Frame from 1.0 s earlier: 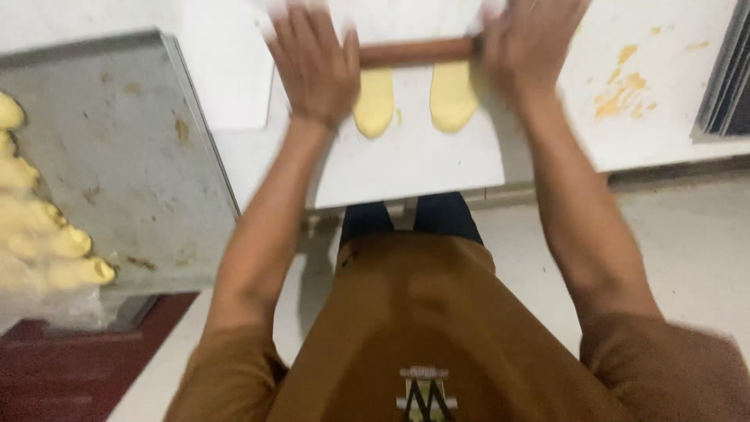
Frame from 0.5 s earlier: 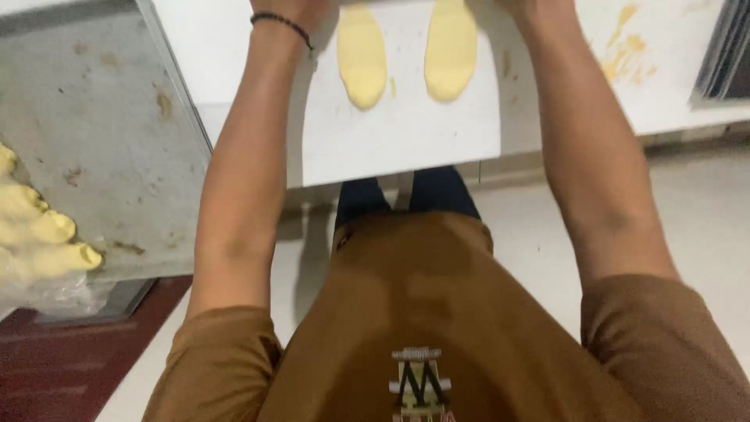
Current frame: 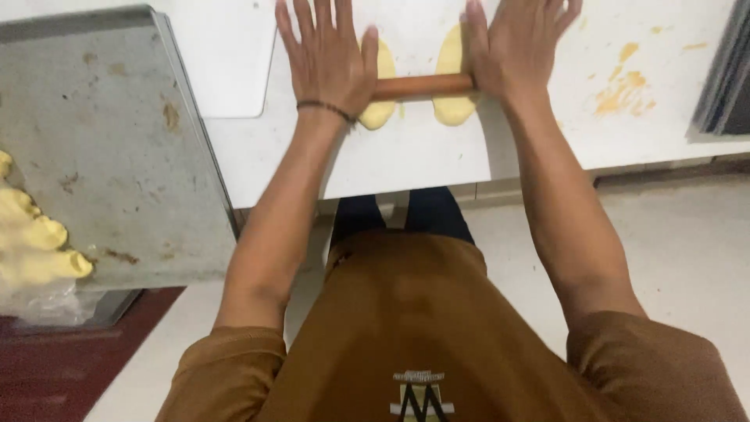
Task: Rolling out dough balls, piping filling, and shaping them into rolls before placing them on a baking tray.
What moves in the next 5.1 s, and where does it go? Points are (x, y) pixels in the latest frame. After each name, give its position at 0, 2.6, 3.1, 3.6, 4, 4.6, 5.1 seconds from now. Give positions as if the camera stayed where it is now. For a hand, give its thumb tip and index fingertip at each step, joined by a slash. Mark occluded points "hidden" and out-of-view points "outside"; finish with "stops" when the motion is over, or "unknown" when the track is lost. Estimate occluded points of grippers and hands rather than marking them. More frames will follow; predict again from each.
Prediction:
wooden rolling pin: (422, 86) (422, 88) (416, 177) (424, 35) outside outside outside
flattened yellow dough piece: (455, 73) (455, 73) (455, 73) (455, 73) (455, 73) (484, 120) (565, 192)
left hand: (369, 36)/outside (369, 48)/outside (367, 176)/(362, 164) (360, 46)/(333, 25) unknown

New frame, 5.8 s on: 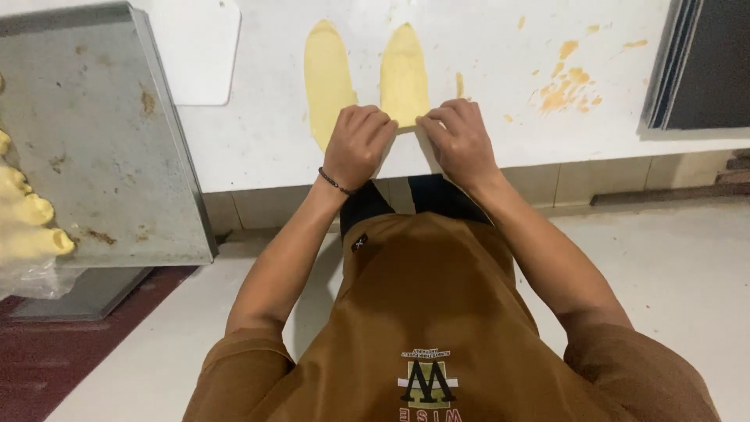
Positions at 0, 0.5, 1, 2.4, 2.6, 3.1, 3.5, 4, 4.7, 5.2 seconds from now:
flattened yellow dough piece: (328, 84) (328, 84) (328, 84) (323, 124) (309, 141) (328, 121) (333, 59) (332, 85) (336, 95) (336, 95)
left hand: (396, 126)/(395, 129) (397, 157)/(396, 137) (406, 175)/(415, 145) (327, 84)/(334, 75) (322, 124)/(326, 115) (297, 122)/(313, 109) (319, 99)/(325, 98) (322, 133)/(328, 131) (330, 168)/(332, 152) (332, 183)/(340, 158)
right hand: (423, 122)/(423, 126) (419, 154)/(417, 140) (407, 183)/(403, 152) (326, 99)/(329, 85) (318, 139)/(316, 121) (354, 125)/(352, 108) (355, 95)/(348, 94) (352, 131)/(350, 136) (342, 175)/(344, 153) (335, 191)/(330, 168)

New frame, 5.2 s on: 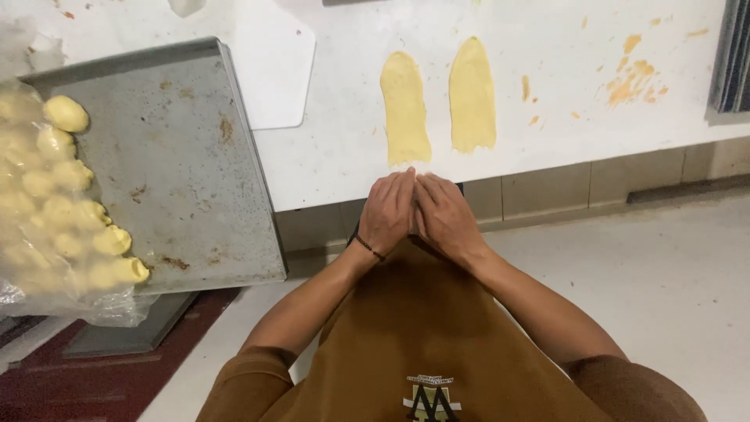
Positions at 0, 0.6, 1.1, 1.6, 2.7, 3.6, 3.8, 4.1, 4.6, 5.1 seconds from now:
left hand: (411, 192)/(419, 168) (381, 202)/(382, 174) (338, 215)/(342, 205) (267, 195)/(271, 185) (381, 188)/(338, 164) (372, 165)/(345, 149) (343, 144)/(329, 125) (246, 117)/(240, 97) (173, 72)/(164, 52) (119, 110)/(95, 91)
right hand: (413, 200)/(407, 178) (414, 198)/(406, 185) (364, 186)/(365, 173) (362, 207)/(378, 207) (524, 173)/(558, 131) (522, 80)/(516, 64) (489, 52)/(480, 40) (379, 144)/(369, 134) (370, 116)/(364, 107) (457, 71)/(456, 58)

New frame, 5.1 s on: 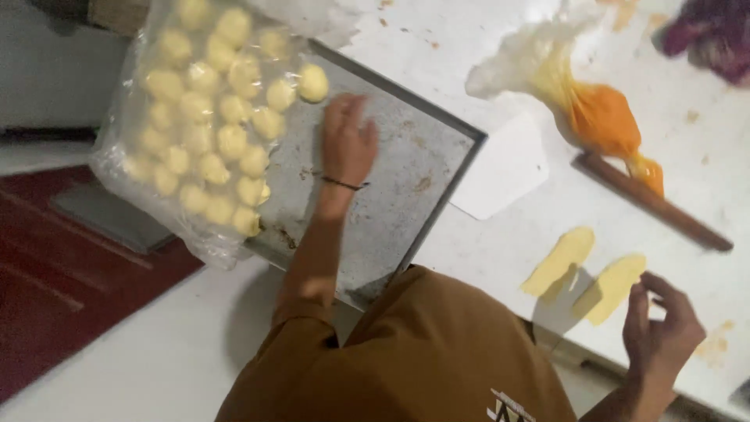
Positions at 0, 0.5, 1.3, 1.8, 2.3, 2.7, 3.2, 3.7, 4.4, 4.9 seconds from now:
piping bag of orange filling: (593, 114) (593, 114) (691, 140) (739, 323) outside outside (729, 384) (729, 373) (729, 371) (691, 361)
left hand: (369, 121)/(367, 99) (469, 170)/(476, 154) (725, 153)/(716, 167) outside outside outside outside outside outside outside
right hand: (640, 286)/(643, 277) (623, 302)/(633, 283) (593, 368)/(614, 352) (689, 256)/outside (715, 375)/(719, 372) (706, 358)/(678, 358) (716, 313)/(666, 309) (705, 301)/(663, 299) (709, 298)/(671, 303) (672, 284)/(630, 282)

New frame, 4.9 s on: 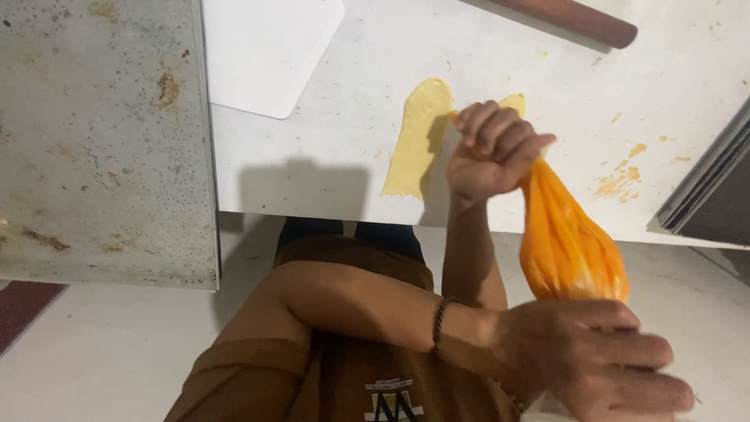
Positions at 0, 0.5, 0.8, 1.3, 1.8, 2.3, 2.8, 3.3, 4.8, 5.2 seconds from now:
flattened yellow dough piece: (418, 138) (418, 138) (418, 138) (418, 138) (418, 138) (418, 138) (418, 138) (425, 146) (426, 164) (427, 159)
piping bag of orange filling: (570, 249) (504, 207) (506, 206) (540, 289) (570, 283) (362, 35) outside stops
left hand: (673, 408)/(674, 391) (634, 378)/(618, 354) (636, 381)/(607, 359) outside/(609, 411) (605, 362)/(571, 363) outside outside (423, 89)/(430, 92) (420, 151)/(423, 145) (408, 129)/(417, 117)
right hand: (546, 143)/(496, 156) (521, 124)/(475, 143) (523, 125)/(478, 143) (583, 167)/(523, 176) (604, 154)/(550, 164) (517, 30)/outside (509, 0)/outside (457, 104)/(449, 86) (449, 149)/(447, 141) (458, 135)/(459, 126)

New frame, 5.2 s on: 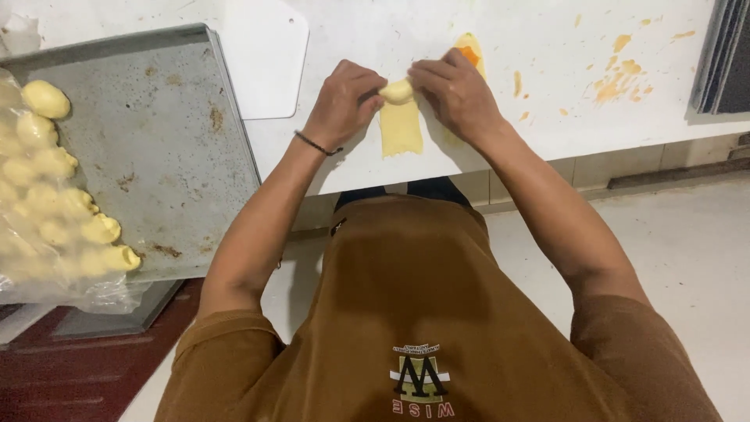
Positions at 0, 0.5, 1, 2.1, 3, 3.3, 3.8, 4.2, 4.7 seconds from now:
flattened yellow dough piece: (400, 115) (398, 118) (398, 122) (418, 117) stops
flattened yellow dough piece: (471, 56) (471, 56) (471, 56) (471, 56) (464, 95) (465, 97) (468, 108) (461, 109) (465, 105)
left hand: (380, 99)/(382, 86) (382, 99)/(376, 101) (389, 115)/(383, 116) (396, 129)/(391, 105) (453, 54)/(456, 52) (448, 46)/(451, 54) (439, 103)/(450, 102) (443, 84)/(441, 85) (452, 110)/(459, 104)
right hand: (414, 86)/(412, 78) (414, 102)/(422, 102) (410, 120)/(415, 111) (452, 114)/(455, 86) (479, 39)/(474, 42) (486, 42)/(481, 39) (508, 90)/(490, 90) (489, 74)/(486, 70) (476, 115)/(474, 101)

